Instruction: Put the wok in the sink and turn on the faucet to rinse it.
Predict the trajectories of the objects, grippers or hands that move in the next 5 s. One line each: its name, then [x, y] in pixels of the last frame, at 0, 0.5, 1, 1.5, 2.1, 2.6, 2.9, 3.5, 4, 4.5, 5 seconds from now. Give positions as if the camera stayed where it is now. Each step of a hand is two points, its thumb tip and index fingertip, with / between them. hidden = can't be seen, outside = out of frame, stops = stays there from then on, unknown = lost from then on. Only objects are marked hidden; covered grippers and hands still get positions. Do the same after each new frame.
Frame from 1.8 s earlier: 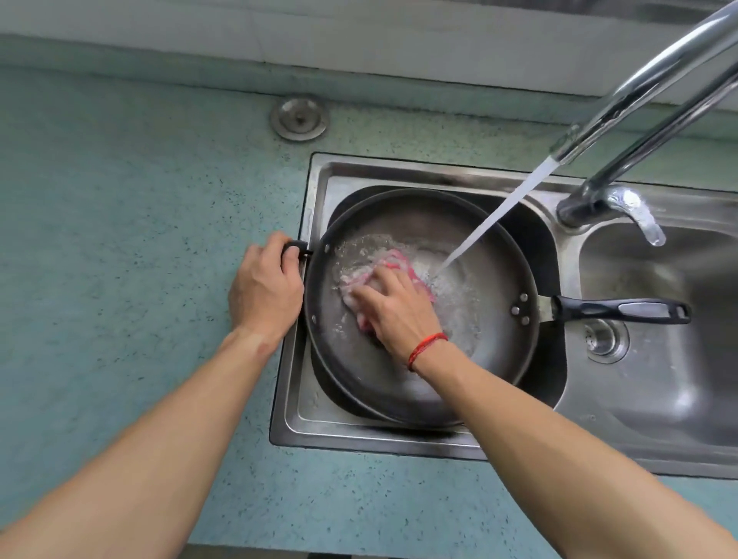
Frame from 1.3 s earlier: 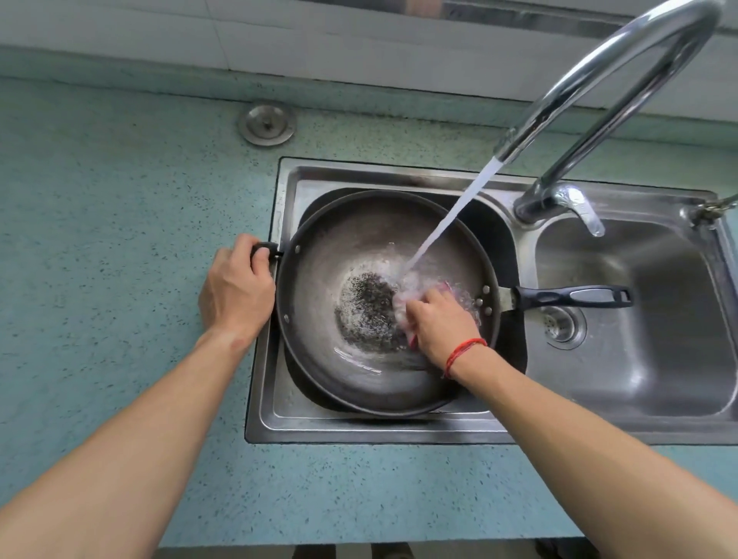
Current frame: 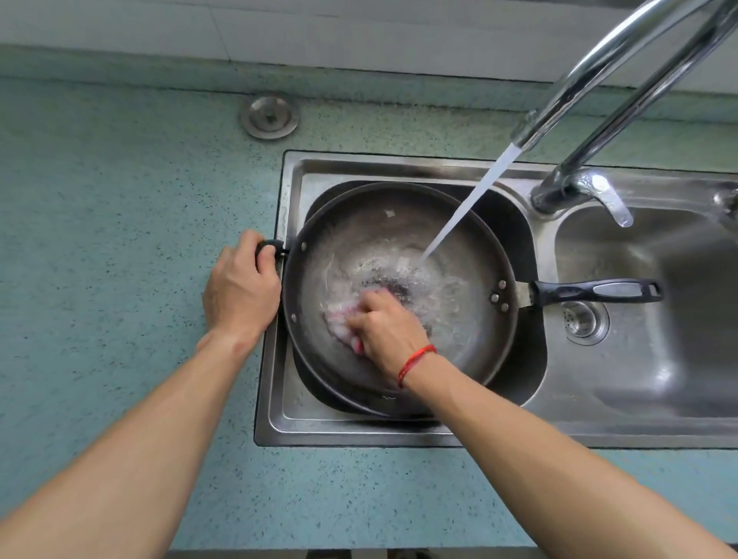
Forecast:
pink and white rag: [346, 324] [431, 288] [334, 315] [424, 283] [359, 299] [370, 306] [406, 283] [327, 316] [412, 277] [425, 325] [414, 341]
right hand: [349, 337]/[361, 341] [426, 308]/[426, 304] [338, 327]/[347, 326] [426, 306]/[427, 292] [368, 302]/[366, 302] [374, 309]/[372, 310] [411, 290]/[413, 289] [345, 337]/[351, 338] [430, 296]/[428, 280] [427, 348]/[424, 327] [501, 257]/[537, 223]

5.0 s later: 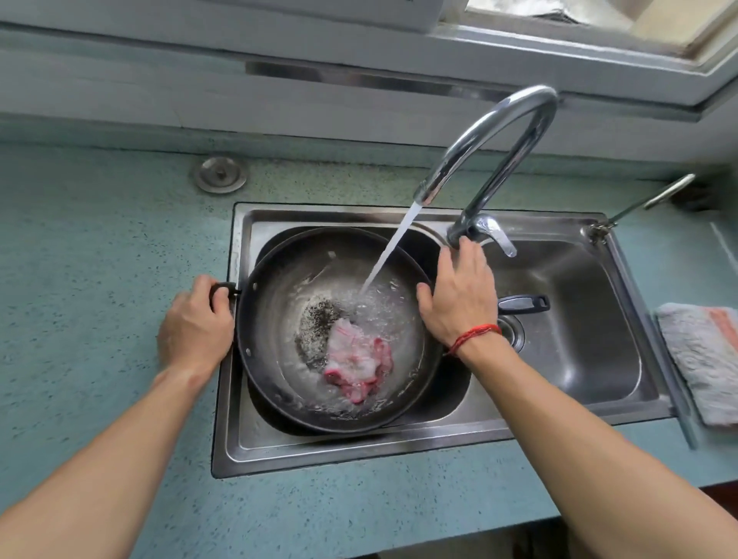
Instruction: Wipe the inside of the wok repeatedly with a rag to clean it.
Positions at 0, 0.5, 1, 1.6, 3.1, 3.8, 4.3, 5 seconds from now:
pink and white rag: [356, 360] [356, 360] [356, 360] [288, 329] [299, 304] [336, 373] [297, 309] [323, 362]
right hand: [424, 286]/[448, 257] [453, 291]/[487, 242] [383, 318]/[393, 291] [316, 335]/[317, 337] [311, 319]/[307, 318] [354, 403]/[355, 384] [306, 328]/[301, 321] [337, 386]/[340, 372]

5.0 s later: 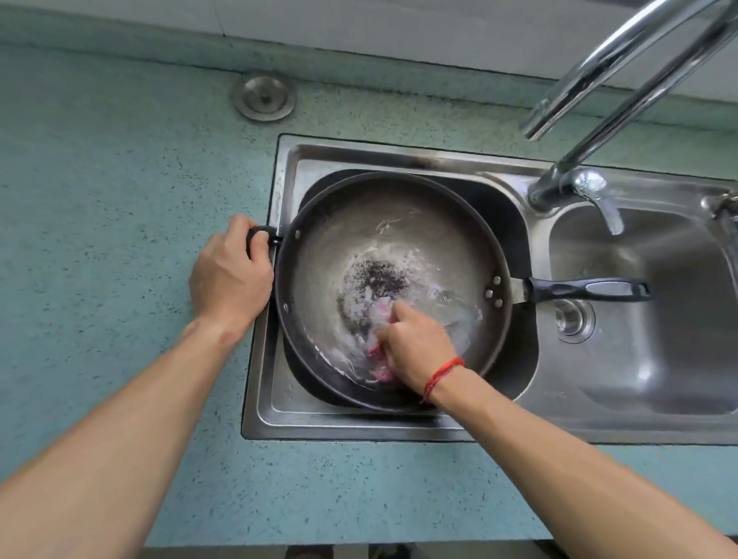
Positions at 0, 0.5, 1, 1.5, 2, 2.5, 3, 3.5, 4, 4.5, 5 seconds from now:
pink and white rag: [382, 338] [358, 252] [362, 293] [428, 269] [354, 351] [356, 235] [443, 321] [318, 325] [401, 221] [428, 360] [311, 287]
right hand: [379, 356]/[383, 341] [354, 283]/[348, 263] [368, 305]/[364, 312] [429, 289]/[432, 264] [345, 363]/[352, 357] [362, 263]/[355, 243] [441, 335]/[446, 310] [325, 335]/[314, 332] [411, 246]/[411, 235] [417, 381]/[426, 355] [321, 290]/[324, 288]

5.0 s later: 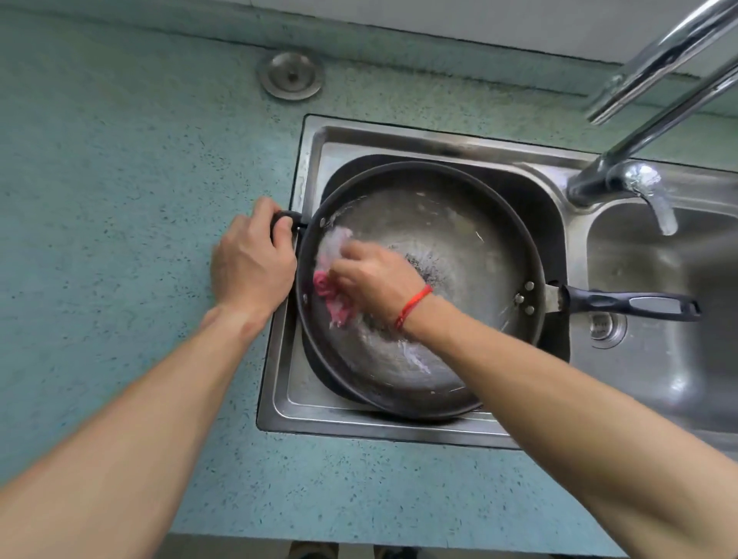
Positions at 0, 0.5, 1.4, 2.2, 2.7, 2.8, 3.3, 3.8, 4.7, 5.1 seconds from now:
pink and white rag: [332, 277] [441, 216] [336, 314] [480, 252] [372, 363] [353, 348] [337, 231] [313, 277] [366, 361] [318, 270]
right hand: [342, 281]/[345, 279] [446, 233]/[453, 225] [345, 321]/[344, 323] [486, 263]/[476, 250] [374, 357]/[368, 342] [352, 340]/[348, 322] [351, 203]/[353, 207] [306, 255]/[313, 253] [365, 371]/[364, 366] [302, 236]/[317, 240]

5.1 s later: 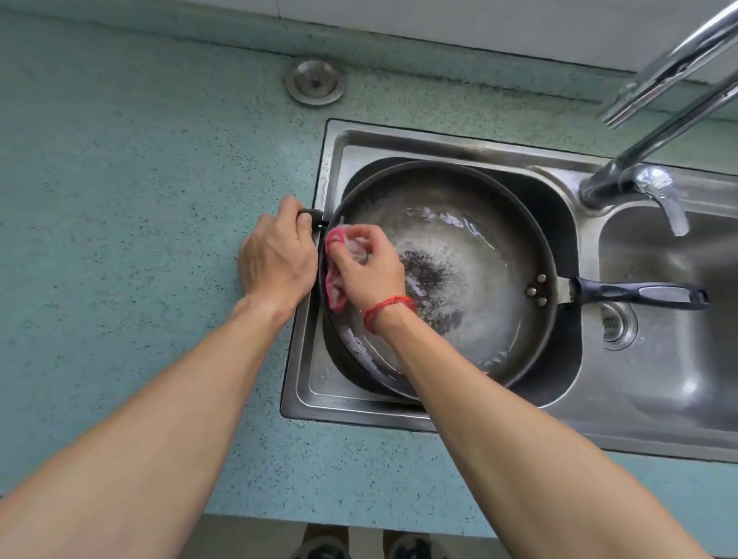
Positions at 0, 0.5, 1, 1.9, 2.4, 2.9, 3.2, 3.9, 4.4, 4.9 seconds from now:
pink and white rag: [340, 265] [392, 380] [496, 354] [382, 348] [520, 298] [476, 209] [497, 245] [489, 238] [394, 186] [341, 243]
right hand: [327, 233]/[339, 236] [371, 365]/[384, 373] [494, 354]/[496, 348] [370, 349]/[379, 350] [527, 302]/[516, 287] [486, 213]/[500, 223] [515, 239]/[494, 232] [511, 233]/[496, 230] [407, 193]/[408, 184] [333, 247]/[342, 253]

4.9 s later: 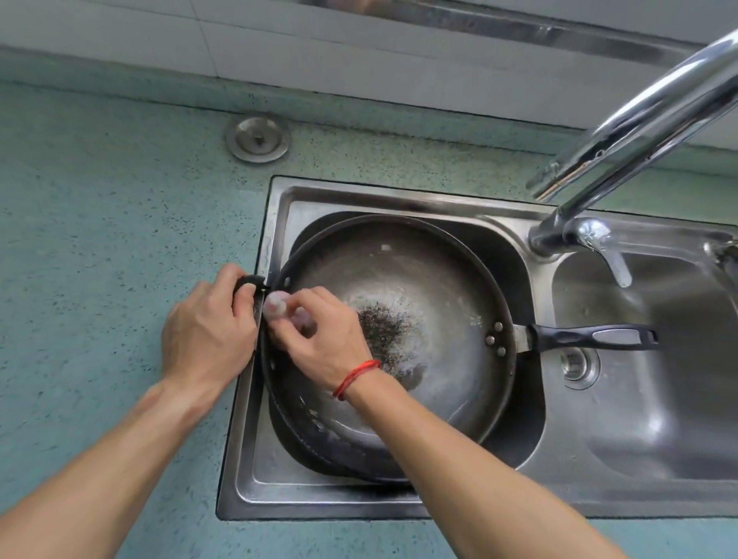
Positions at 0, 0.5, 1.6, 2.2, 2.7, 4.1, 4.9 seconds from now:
pink and white rag: [285, 310] [376, 251] [404, 263] [349, 239] [286, 353] [350, 458] [472, 308]
right hand: [276, 315]/[287, 320] [380, 233]/[385, 237] [404, 240]/[412, 251] [358, 210]/[354, 231] [268, 331]/[281, 357] [329, 452]/[356, 459] [489, 304]/[485, 298]

